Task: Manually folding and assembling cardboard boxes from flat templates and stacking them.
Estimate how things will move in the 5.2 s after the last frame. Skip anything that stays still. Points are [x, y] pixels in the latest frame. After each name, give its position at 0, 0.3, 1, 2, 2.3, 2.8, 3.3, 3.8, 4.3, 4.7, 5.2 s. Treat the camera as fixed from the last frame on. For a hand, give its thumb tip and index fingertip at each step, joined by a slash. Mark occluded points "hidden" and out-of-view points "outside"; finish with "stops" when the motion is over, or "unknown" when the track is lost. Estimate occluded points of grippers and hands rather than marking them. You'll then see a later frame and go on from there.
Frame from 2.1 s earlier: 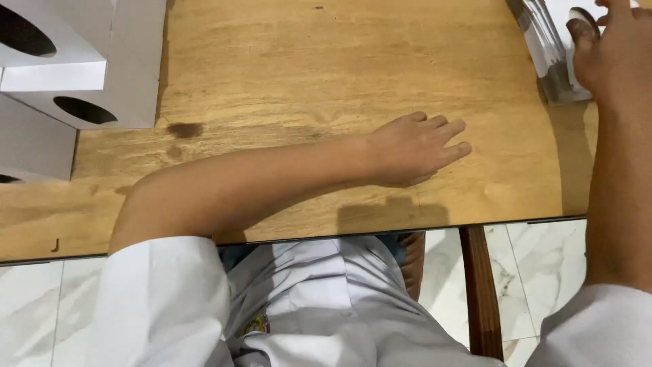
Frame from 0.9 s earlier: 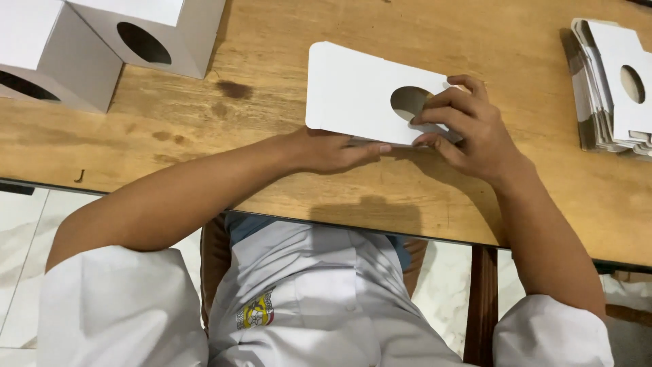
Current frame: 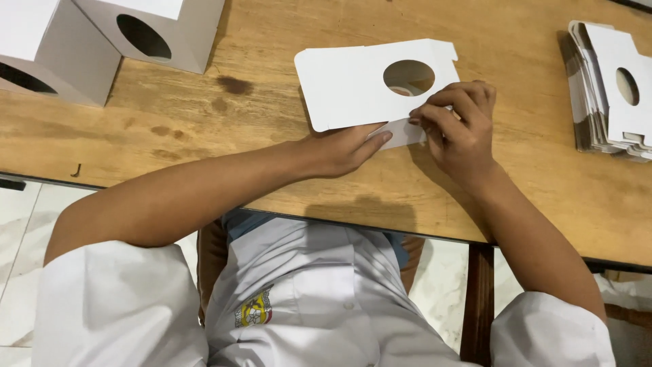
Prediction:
white cardboard box with oval window: [379, 90] [379, 93] [385, 92] [412, 98] [418, 101] [415, 87] [407, 101] [396, 102] [388, 105] stops
left hand: [385, 128]/[404, 130] [382, 130]/[404, 126] [380, 144]/[398, 126] [379, 128]/[407, 127] [391, 159]/[407, 155] [398, 154]/[428, 128] [388, 127]/[410, 121] [392, 150]/[393, 151] [396, 156]/[398, 156] [394, 150]/[378, 158] [391, 151]/[372, 159]
right hand: [415, 109]/[417, 114] [417, 108]/[420, 117] [456, 96]/[460, 90] [417, 121]/[423, 98] [410, 134]/[410, 133] [435, 101]/[437, 111] [449, 106]/[442, 123] [420, 128]/[425, 126] [399, 123]/[403, 132] [423, 108]/[426, 111] [420, 105]/[421, 116]

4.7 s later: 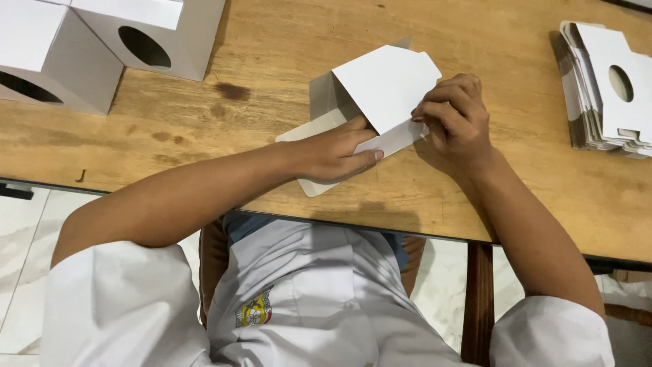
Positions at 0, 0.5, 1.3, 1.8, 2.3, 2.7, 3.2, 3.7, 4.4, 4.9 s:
white cardboard box with oval window: [377, 105] [378, 105] [375, 99] [380, 111] [376, 107] [378, 111] [385, 108] [369, 110] [422, 72] [426, 63]
left hand: [386, 150]/[372, 159] [383, 152]/[366, 160] [370, 91]/[377, 98] [390, 145]/[378, 156] [387, 139]/[372, 154] [396, 140]/[392, 152] [387, 118]/[392, 124] [379, 139]/[391, 122] [368, 140]/[394, 120] [323, 51]/[332, 60]
right hand: [414, 109]/[417, 112] [411, 107]/[413, 118] [397, 137]/[403, 131] [410, 128]/[415, 123] [415, 116]/[416, 122] [397, 132]/[400, 135] [403, 140]/[406, 137] [411, 130]/[415, 110] [479, 68]/[548, 23] [447, 103]/[454, 111]

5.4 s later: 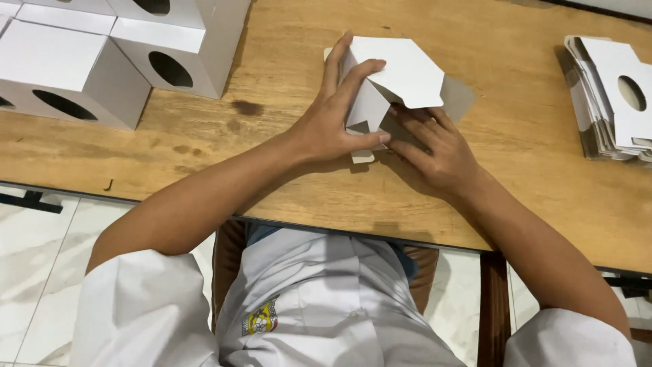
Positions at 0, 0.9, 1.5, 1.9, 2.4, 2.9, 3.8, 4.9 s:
white cardboard box with oval window: [392, 90] [394, 85] [413, 92] [412, 90] [404, 101] [408, 103] [411, 104] [413, 95]
left hand: [389, 137]/[385, 70] [384, 135]/[379, 66] [343, 114]/[386, 59] [387, 105]/[386, 43] [366, 94]/[370, 75] [372, 92]/[387, 72] [404, 103]/[397, 98] [391, 107]/[379, 58]
right hand: [381, 152]/[390, 141] [424, 106]/[437, 94] [443, 104]/[459, 95] [438, 110]/[465, 73] [404, 154]/[435, 102] [419, 122]/[416, 126] [446, 108]/[458, 72] [441, 152]/[442, 103]

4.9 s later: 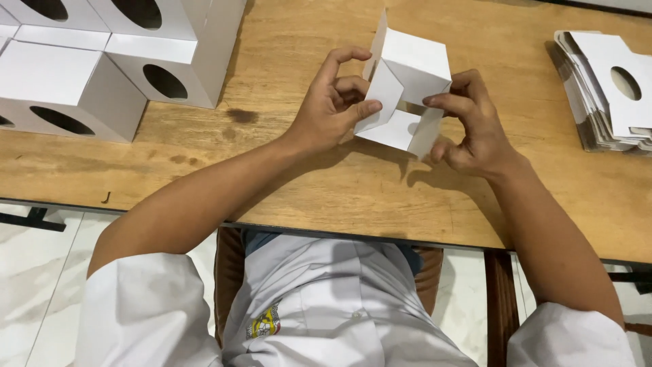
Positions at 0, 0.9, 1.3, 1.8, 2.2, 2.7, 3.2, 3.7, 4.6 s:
white cardboard box with oval window: [402, 94] [394, 85] [394, 65] [392, 76] [380, 85] [380, 89] [370, 126] [375, 104] [371, 97]
left hand: [381, 107]/[366, 59] [388, 129]/[373, 81] [385, 135]/[377, 91] [386, 140]/[365, 122] [386, 126]/[363, 114] [388, 125]/[366, 118] [342, 81]/[372, 78] [342, 61]/[331, 73] [387, 118]/[377, 117]
right hand: [433, 149]/[431, 100] [400, 118]/[438, 87] [408, 112]/[430, 92] [416, 104]/[424, 96] [415, 102]/[405, 106] [394, 114]/[397, 120] [424, 135]/[409, 105] [407, 110]/[415, 100] [404, 100]/[404, 100]

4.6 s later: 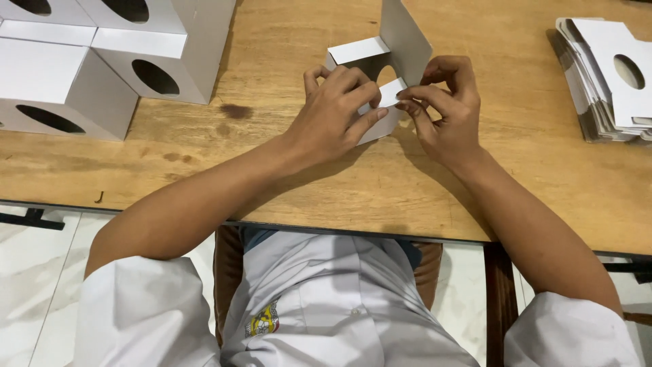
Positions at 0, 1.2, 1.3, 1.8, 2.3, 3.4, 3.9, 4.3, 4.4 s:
white cardboard box with oval window: [369, 90] [381, 99] [385, 102] [387, 111] [391, 122] [393, 116] stops
left hand: [385, 111]/[375, 110] [368, 99]/[366, 78] [371, 105]/[366, 83] [359, 73]/[369, 41] [362, 128]/[377, 70] [375, 144]/[378, 71] [391, 126]/[378, 73] stops
right hand: [402, 93]/[402, 92] [433, 79]/[428, 75] [433, 80]/[418, 81] [439, 92]/[420, 95] [451, 122]/[424, 129] [410, 122]/[407, 113] [408, 128]/[411, 119] [404, 127]/[406, 116] [405, 127]/[403, 116]

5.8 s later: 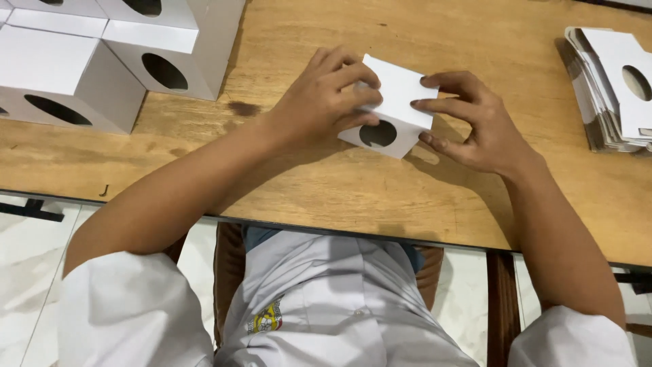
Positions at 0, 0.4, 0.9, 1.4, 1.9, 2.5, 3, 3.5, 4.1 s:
white cardboard box with oval window: [389, 107] [280, 122] [142, 90] stops
left hand: [381, 120]/[376, 100] [248, 130]/[249, 145] [127, 138]/[117, 91] [216, 138]/[204, 107] [378, 61]/[393, 31] [380, 61]/[391, 42] [383, 61]/[390, 52] [381, 74]/[390, 63] [373, 77]/[388, 55]
right hand: [423, 134]/[415, 109] [316, 153]/[298, 126] [168, 116]/[150, 84] [225, 135]/[205, 91] [391, 56]/[394, 17] [387, 66]/[389, 38] [388, 71]/[391, 41] [389, 77]/[395, 61] [388, 95]/[389, 60]

